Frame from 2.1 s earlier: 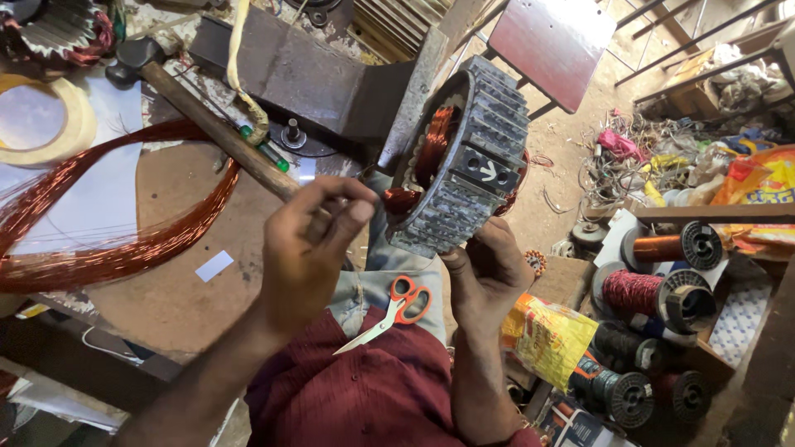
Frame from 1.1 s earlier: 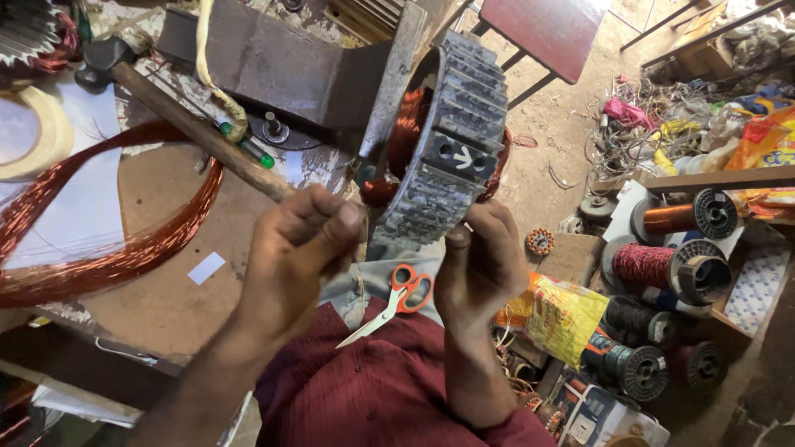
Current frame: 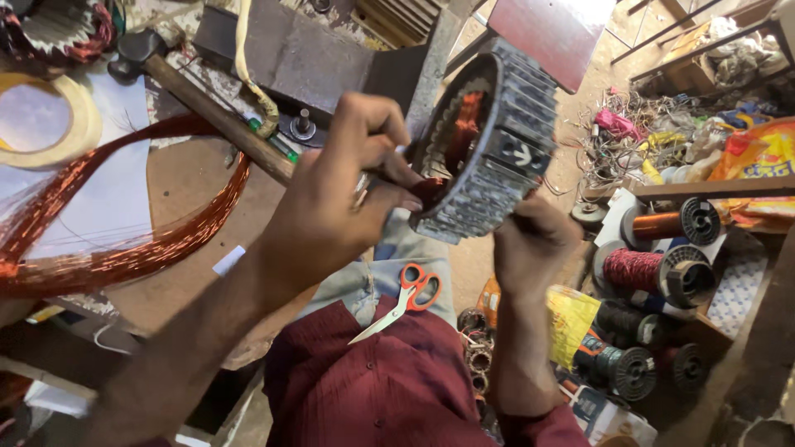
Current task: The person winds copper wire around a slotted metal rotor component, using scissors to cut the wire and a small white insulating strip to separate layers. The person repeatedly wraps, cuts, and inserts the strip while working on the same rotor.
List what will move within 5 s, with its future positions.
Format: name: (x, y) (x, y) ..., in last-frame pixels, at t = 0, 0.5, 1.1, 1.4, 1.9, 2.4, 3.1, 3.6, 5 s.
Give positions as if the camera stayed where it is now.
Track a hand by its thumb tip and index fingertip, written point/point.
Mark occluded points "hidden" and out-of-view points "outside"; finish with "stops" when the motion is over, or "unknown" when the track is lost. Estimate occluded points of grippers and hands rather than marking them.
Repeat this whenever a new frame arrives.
ribbed metal motor stator: (487, 143) (484, 144) (502, 145) (484, 144) (475, 148) (456, 165) stops
wooden-handled hammer: (211, 114) (211, 114) (211, 114) (211, 114) (211, 114) (211, 114) (243, 56) (260, 46) (260, 46)
copper wire coil: (124, 211) (124, 211) (124, 211) (124, 211) (124, 211) (124, 211) (124, 211) (123, 204) (367, 343)
left hand: (403, 183)/(388, 134) (441, 233)/(361, 188) (459, 192)/(378, 165) (456, 202)/(393, 181) (458, 201)/(394, 185) (254, 203)/(232, 196) (209, 267)/(189, 266) (74, 152)/(50, 123) (312, 246)/(291, 231)
right hand: (492, 206)/(503, 202) (429, 231)/(474, 210) (453, 139)/(433, 119) (443, 131)/(411, 115) (463, 199)/(435, 138) (390, 282)/(386, 279) (318, 73)/(297, 53) (146, 125)/(130, 103) (495, 423)/(492, 417)

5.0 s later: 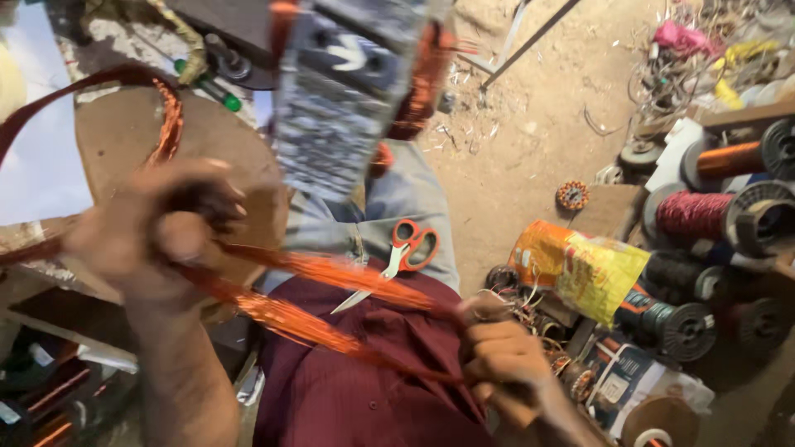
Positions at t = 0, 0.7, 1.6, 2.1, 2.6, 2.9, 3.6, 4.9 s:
ribbed metal motor stator: (348, 87) (348, 87) (348, 87) (348, 87) (348, 87) (348, 87) (348, 87) (320, 61)
copper wire coil: (329, 304) (570, 287) (408, 219) (416, 203) (400, 219) (411, 214) (374, 241) (479, 139)
left hand: (213, 194)/(196, 179) (586, 361)/(634, 348) (356, 283)/(365, 274) (310, 251)/(337, 287) (310, 243)/(327, 285) (328, 257)/(337, 303) (274, 240)/(305, 282) (244, 45)/(257, 28)
right hand: (474, 393)/(476, 386) (570, 364)/(556, 349) (431, 238)/(460, 204) (441, 298)/(441, 200) (442, 217)/(461, 215) (451, 282)/(448, 242) (476, 200)/(475, 205) (393, 145)/(455, 94)

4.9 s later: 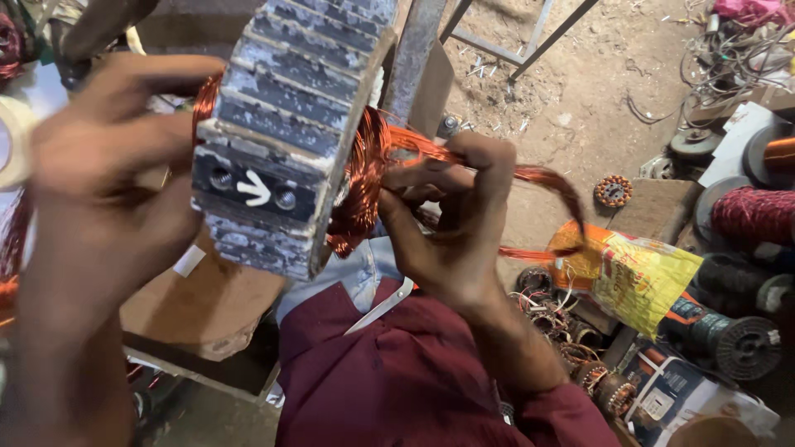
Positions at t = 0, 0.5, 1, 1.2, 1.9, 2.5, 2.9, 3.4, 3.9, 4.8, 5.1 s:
ribbed metal motor stator: (292, 130) (326, 138) (320, 140) (313, 139) (310, 140) (331, 144) (330, 147) (300, 147) (271, 156) (244, 145) (224, 150)
copper wire coil: (478, 186) (488, 111) (511, 138) (509, 146) (526, 137) (533, 142) (503, 154) (450, 154) (462, 199) (403, 187) (404, 188)
left hand: (212, 123)/(220, 110) (275, 147)/(257, 137) (273, 140)/(261, 121) (264, 146)/(254, 122) (264, 152)/(266, 123) (286, 142)/(273, 88) (261, 140)/(255, 116) (283, 148)/(277, 135) (253, 127)/(248, 108) (250, 113)/(251, 104) (235, 126)/(238, 120)
right hand: (386, 194)/(446, 146) (389, 211)/(404, 161) (400, 209)/(393, 170) (399, 205)/(392, 172) (394, 248)/(404, 214) (398, 210)/(396, 188) (557, 153)/(595, 99) (415, 195)/(417, 173) (396, 165)/(397, 134) (416, 160)/(395, 134) (438, 168)/(403, 129)

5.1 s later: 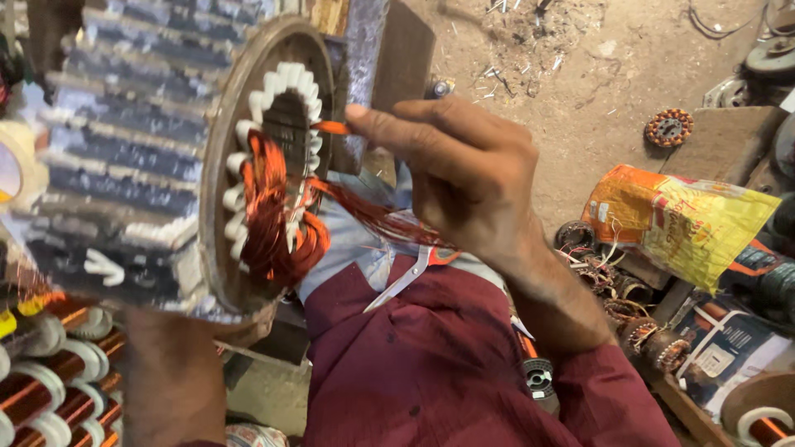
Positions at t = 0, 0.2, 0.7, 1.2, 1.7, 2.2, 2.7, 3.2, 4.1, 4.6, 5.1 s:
ribbed metal motor stator: (174, 161) (193, 154) (214, 154) (321, 126) (280, 109) stops
orange-handled scissors: (417, 268) (417, 268) (417, 268) (417, 268) (417, 268) (419, 255) (466, 253) (513, 301) (396, 276) (189, 299) (191, 296)
copper wire coil: (373, 180) (376, 186) (391, 174) (476, 165) (447, 194) stops
small white insulating strip: hidden hidden hidden hidden (184, 252) (241, 256) (273, 302) (271, 270) (247, 282) (188, 298) (301, 292)
left hand: (182, 133)/(193, 122) (171, 160)/(184, 146) (177, 147)/(193, 129) (265, 83)/(254, 93) (239, 278)/(190, 250) (284, 289)/(247, 274) (280, 303)/(265, 295) (279, 277)/(269, 252) (264, 276)/(243, 243) (184, 314)/(162, 305) (257, 311)/(247, 302)
right hand: (420, 147)/(362, 112) (415, 141)/(363, 121) (462, 137)/(426, 112) (478, 137)/(469, 128) (460, 294)/(455, 279) (457, 257)/(409, 224) (483, 279)/(489, 253) (515, 333)/(519, 306) (397, 326)/(414, 300) (265, 310)/(226, 275) (325, 296)/(316, 276)

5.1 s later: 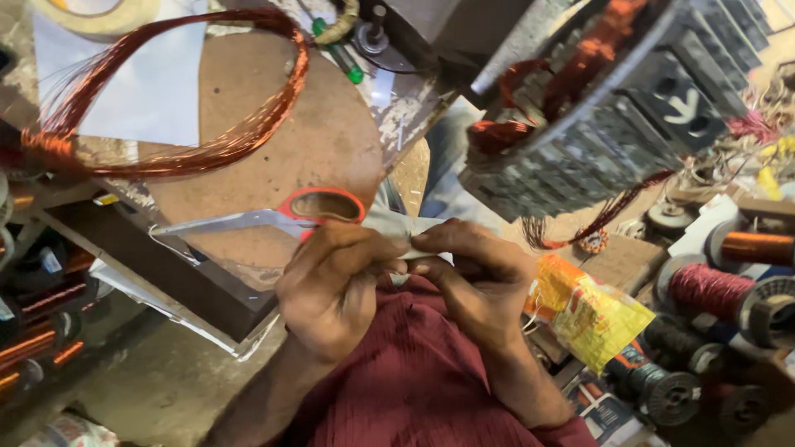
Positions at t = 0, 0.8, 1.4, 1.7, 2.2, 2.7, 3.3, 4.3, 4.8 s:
ribbed metal motor stator: (609, 106) (609, 106) (548, 129) (556, 132) (596, 96) stops
orange-handled scissors: (283, 219) (283, 219) (283, 219) (283, 219) (283, 219) (283, 219) (277, 215) (413, 259) (314, 235)
small white insulating strip: (416, 252) (500, 269) (602, 176) hidden hidden hidden hidden hidden hidden
small white insulating strip: (383, 88) hidden hidden hidden hidden (383, 88) (245, 165) (375, 191) (243, 228)
left hand: (368, 255)/(389, 240) (410, 251)/(429, 247) (498, 233)/(433, 28) (500, 244)/(464, 21) (342, 115)/(305, 38) (305, 176)/(279, 153) (262, 184)/(230, 145) (383, 213)/(370, 178) (237, 239)/(211, 227)
right hand: (418, 265)/(424, 243) (518, 277)/(518, 256) (566, 143)/(582, 131) (575, 126)/(586, 129) (584, 246)/(579, 228) (389, 110)/(392, 89) (347, 233)/(317, 197) (394, 315)/(423, 292) (322, 276)/(316, 243)

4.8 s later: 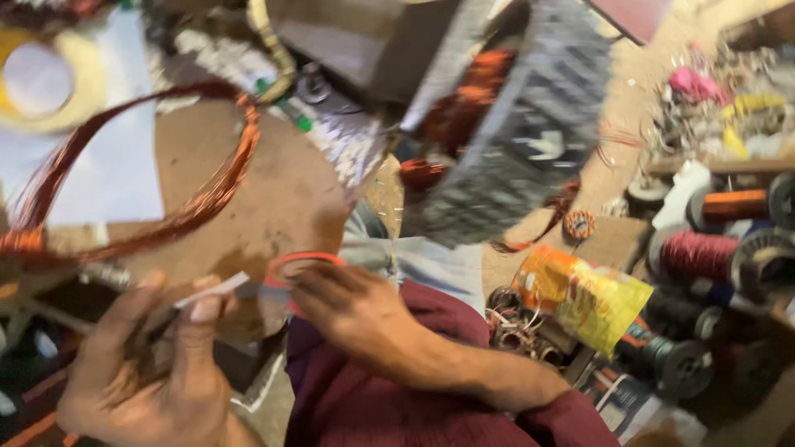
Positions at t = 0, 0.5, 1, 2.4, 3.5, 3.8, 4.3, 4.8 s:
ribbed metal motor stator: (515, 130) (515, 130) (515, 130) (413, 155) (336, 143) (331, 137) stops
orange-handled scissors: (283, 286) (301, 269) stops
copper wire coil: (537, 226) (537, 226) (537, 226) (556, 193) (548, 188) (548, 188) (498, 217) (478, 227)
small white insulating strip: (214, 291) (368, 292) (413, 293) hidden hidden hidden hidden hidden
left hand: (210, 302)/(183, 295) (351, 298)/(347, 282) (389, 290)/(399, 277) (333, 197)/(324, 173) (371, 213)/(351, 175) (456, 272)/(437, 218) (486, 301)/(488, 302) (467, 316)/(471, 320)
right hand: (303, 319)/(292, 289) (390, 298)/(391, 276) (427, 297)/(435, 276) (461, 216)/(496, 182) (447, 245)/(474, 206) (581, 235)/(583, 214) (541, 286)/(540, 279) (529, 289)/(536, 285)

